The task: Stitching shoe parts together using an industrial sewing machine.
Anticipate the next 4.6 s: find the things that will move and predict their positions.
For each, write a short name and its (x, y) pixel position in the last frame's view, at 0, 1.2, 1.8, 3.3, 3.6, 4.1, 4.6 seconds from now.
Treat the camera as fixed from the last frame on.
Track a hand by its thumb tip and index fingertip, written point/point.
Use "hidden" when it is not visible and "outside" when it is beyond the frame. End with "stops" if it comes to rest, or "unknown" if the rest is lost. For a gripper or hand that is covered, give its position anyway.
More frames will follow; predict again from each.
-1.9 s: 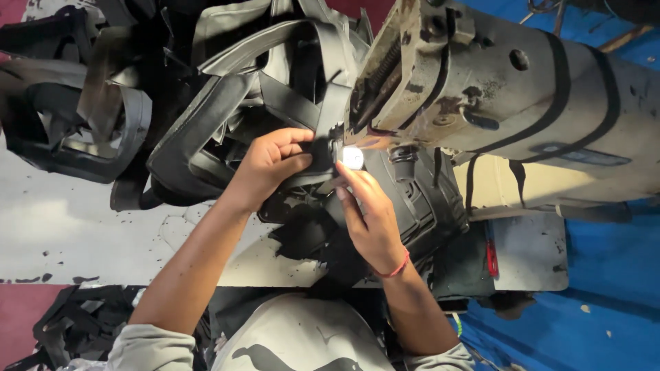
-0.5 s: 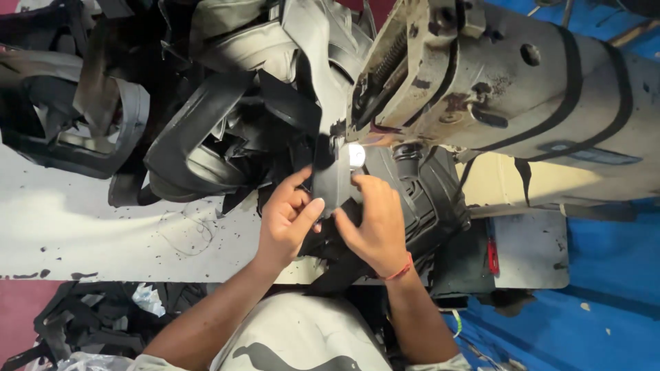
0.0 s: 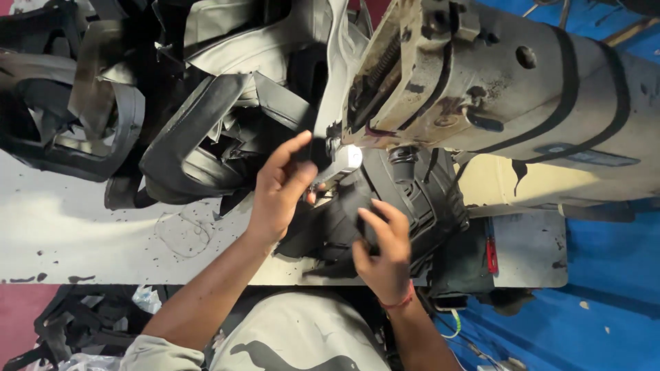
black leather shoe upper: (334, 82) (339, 65) (339, 65) hidden hidden hidden hidden
black leather shoe upper: (349, 218) (320, 210) (321, 205) (300, 122) (290, 122) (282, 123) (285, 100)
left hand: (309, 171)/(306, 139) (319, 195)/(315, 166) (315, 184)/(312, 186) (307, 161)/(310, 147) (310, 176)/(302, 164) (309, 193)/(306, 174) (313, 213)/(305, 181)
right hand: (360, 235)/(364, 210) (336, 209)/(338, 183) (337, 193)/(337, 165) (331, 201)/(336, 169) (333, 199)/(336, 168) (331, 195)/(330, 165) (341, 188)/(341, 164)

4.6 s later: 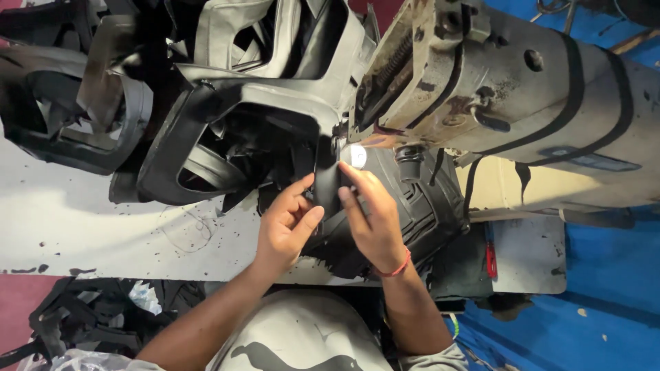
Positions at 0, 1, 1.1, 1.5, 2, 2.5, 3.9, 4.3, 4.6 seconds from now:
black leather shoe upper: (301, 101) (191, 126) stops
black leather shoe upper: hidden (338, 209) (336, 210) (332, 206) (329, 193) (330, 170) (315, 129) (316, 96) (314, 84)
left hand: (319, 213)/(312, 181) (329, 197)/(318, 157) (327, 194)/(322, 163) (323, 176)/(322, 178) (315, 216)/(310, 186) (315, 188)/(320, 148) (325, 236)/(316, 201) (317, 207)/(313, 190) (319, 188)/(319, 162)
right hand: (349, 189)/(349, 165) (344, 210)/(351, 183) (345, 206)/(349, 180) (343, 193)/(344, 167) (343, 191)/(342, 165) (343, 190)/(343, 162) (344, 196)/(344, 165) (383, 186)/(392, 168) (415, 196)/(426, 175)

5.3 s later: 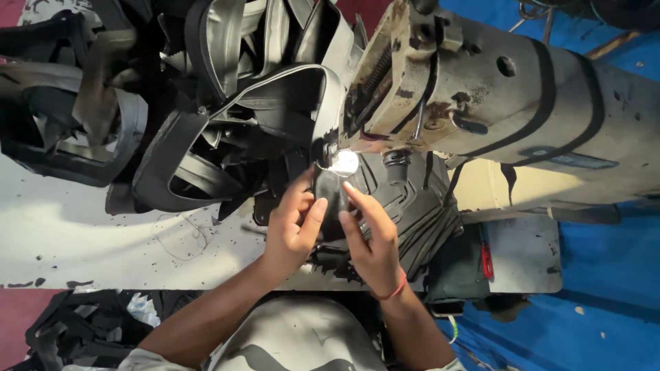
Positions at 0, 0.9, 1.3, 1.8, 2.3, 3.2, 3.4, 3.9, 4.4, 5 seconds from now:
black leather shoe upper: (331, 208) (319, 196) (316, 177) (319, 140) (299, 153) (321, 107) (323, 97) (330, 81) (332, 68) (332, 68)
black leather shoe upper: hidden hidden hidden hidden hidden hidden (362, 216) (363, 214) (336, 215) (323, 210)
left hand: (321, 206)/(318, 189) (307, 228)/(303, 188) (305, 203)/(310, 163) (303, 160)/(309, 128) (315, 192)/(309, 179) (313, 203)/(307, 174) (313, 190)/(309, 161) (317, 195)/(308, 174) (338, 221)/(341, 207) (317, 185)/(302, 143)
right hand: (342, 216)/(348, 188) (333, 197)/(330, 169) (330, 195)/(330, 167) (333, 195)/(331, 166) (330, 200)/(336, 167) (363, 182)/(366, 160) (392, 174)/(412, 158) (405, 180)/(410, 163) (342, 247)/(351, 223) (332, 199)/(330, 169)

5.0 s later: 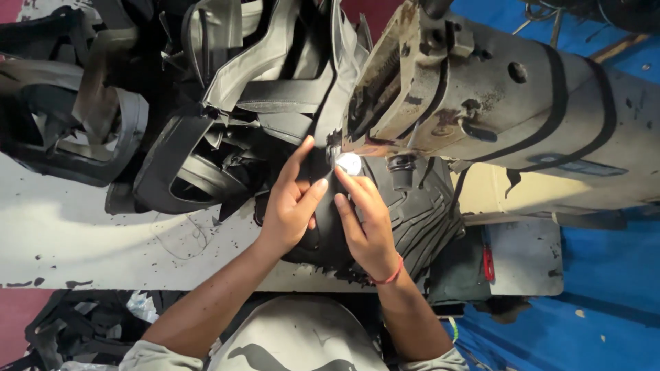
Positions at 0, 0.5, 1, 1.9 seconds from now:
black leather shoe upper: (328, 208) (324, 198) (323, 175) (300, 144)
left hand: (322, 183)/(307, 140) (310, 223)/(309, 187) (310, 190)/(316, 156) (313, 184)/(302, 176)

